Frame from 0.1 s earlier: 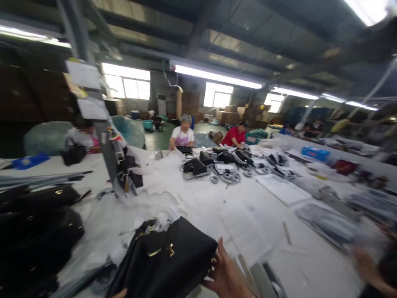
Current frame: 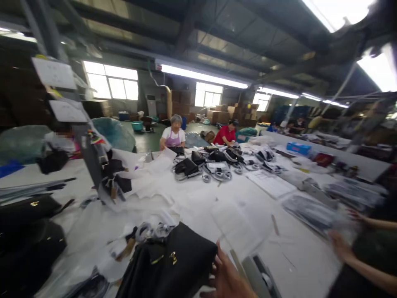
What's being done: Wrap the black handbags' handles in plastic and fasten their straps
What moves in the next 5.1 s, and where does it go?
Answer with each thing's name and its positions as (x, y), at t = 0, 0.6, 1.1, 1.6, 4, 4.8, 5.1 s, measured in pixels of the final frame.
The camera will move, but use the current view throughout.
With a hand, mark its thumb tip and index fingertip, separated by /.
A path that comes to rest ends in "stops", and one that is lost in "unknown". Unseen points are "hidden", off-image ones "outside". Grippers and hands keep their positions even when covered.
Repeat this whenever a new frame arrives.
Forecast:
black handbag with gold clasp: (171, 265) (215, 281) (210, 285) (215, 276) (207, 283) stops
right hand: (220, 242)/(200, 252) (240, 264)/(232, 265) (236, 248)/(233, 246) (242, 261)/(237, 242) outside outside (237, 290)/outside

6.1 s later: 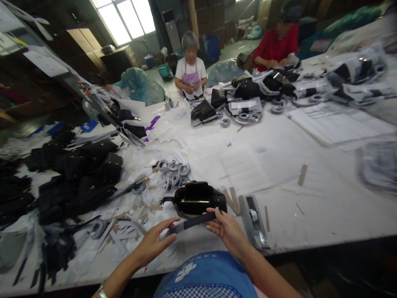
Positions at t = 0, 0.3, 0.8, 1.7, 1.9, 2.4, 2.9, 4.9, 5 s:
black strap in plastic sleeve: (172, 230) (176, 229) (173, 228) (174, 225) (174, 223) (172, 222) (171, 217) (160, 232) (163, 231)
left hand: (176, 234)/(179, 220) (180, 229)/(180, 234) (177, 230)/(177, 233) (178, 222)/(180, 223) (183, 220)/(184, 225) (209, 206)/(211, 209) (210, 195)/(210, 199) (215, 215)/(214, 206) (214, 214)/(214, 206)
right hand: (214, 207)/(208, 209) (220, 207)/(210, 211) (228, 204)/(222, 208) (232, 203)/(229, 205) (228, 202)/(224, 203) (222, 198)/(216, 201) (217, 203)/(214, 195) (211, 210)/(212, 208) (215, 213)/(213, 209)

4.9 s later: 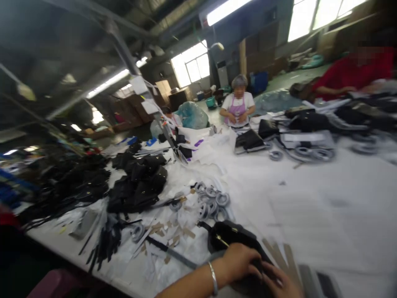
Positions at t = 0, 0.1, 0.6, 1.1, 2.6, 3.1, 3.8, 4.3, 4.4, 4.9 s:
black strap in plastic sleeve: (195, 267) (198, 267) (204, 262) (204, 263) (205, 260) stops
left hand: (265, 278)/(263, 264) (265, 277)/(263, 264) (270, 291)/(269, 278) (270, 290)/(270, 279) (262, 283)/(263, 274) (261, 281)/(263, 273) (264, 273)/(256, 271) stops
right hand: (259, 269)/(259, 265) (264, 275)/(261, 267) (271, 281)/(273, 279) (267, 276)/(270, 280) (271, 286)/(272, 286) (277, 287)/(278, 288) (266, 278)/(269, 284) (265, 279)/(267, 282) stops

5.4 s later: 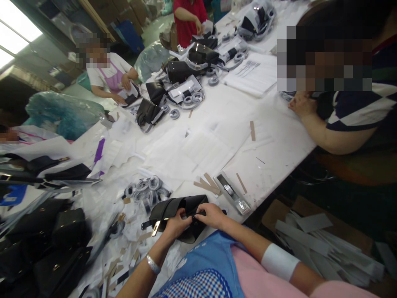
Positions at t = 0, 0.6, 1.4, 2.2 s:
black strap in plastic sleeve: (148, 255) (148, 257) (150, 257) (158, 253)
left hand: (190, 211)/(189, 211) (192, 218)/(190, 218) (192, 216)/(190, 218) (171, 216)/(178, 218)
right hand: (195, 216)/(198, 214) (197, 216)/(198, 215) (196, 215)/(199, 217) (193, 212)/(190, 212)

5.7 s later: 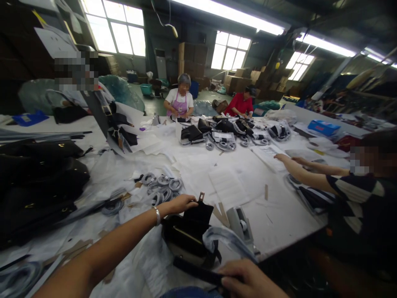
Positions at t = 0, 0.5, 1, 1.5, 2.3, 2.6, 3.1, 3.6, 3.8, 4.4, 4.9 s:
black handbag with gold clasp: (189, 237) (189, 242) (186, 240) (184, 238) (185, 243) (186, 242) (187, 241) (189, 246) (188, 245) (187, 243) (185, 246)
black strap in plastic sleeve: hidden (205, 218) (199, 221) (207, 222) (211, 222) (211, 220) (209, 219) (216, 221) (215, 221) (217, 219) (205, 237)
left hand: (197, 206)/(199, 205) (169, 195)/(171, 198) (156, 206)/(158, 204) (168, 211)/(169, 201) (170, 218)/(175, 209) (168, 213)/(177, 208) (181, 218)/(187, 215) (183, 219)/(189, 215) (180, 211)/(186, 216) (180, 212)/(187, 209) (189, 218)/(192, 213)

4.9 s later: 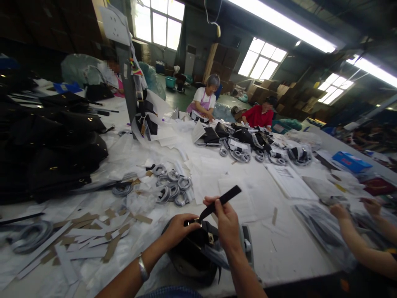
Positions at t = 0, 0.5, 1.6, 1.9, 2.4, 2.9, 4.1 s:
black strap in plastic sleeve: (220, 253) (227, 224) (212, 227) (219, 227) (221, 228) (213, 233) (211, 231)
left hand: (200, 225)/(203, 220) (203, 228)/(201, 228) (202, 231)/(203, 231) (204, 232)/(202, 229) (204, 228)/(199, 227) (203, 230)/(200, 229) (200, 236)/(202, 227)
right hand: (215, 199)/(209, 200) (235, 218)/(229, 214) (215, 226)/(215, 227) (220, 222)/(215, 222) (213, 224)/(209, 221) (214, 228)/(212, 227) (216, 225)/(210, 225)

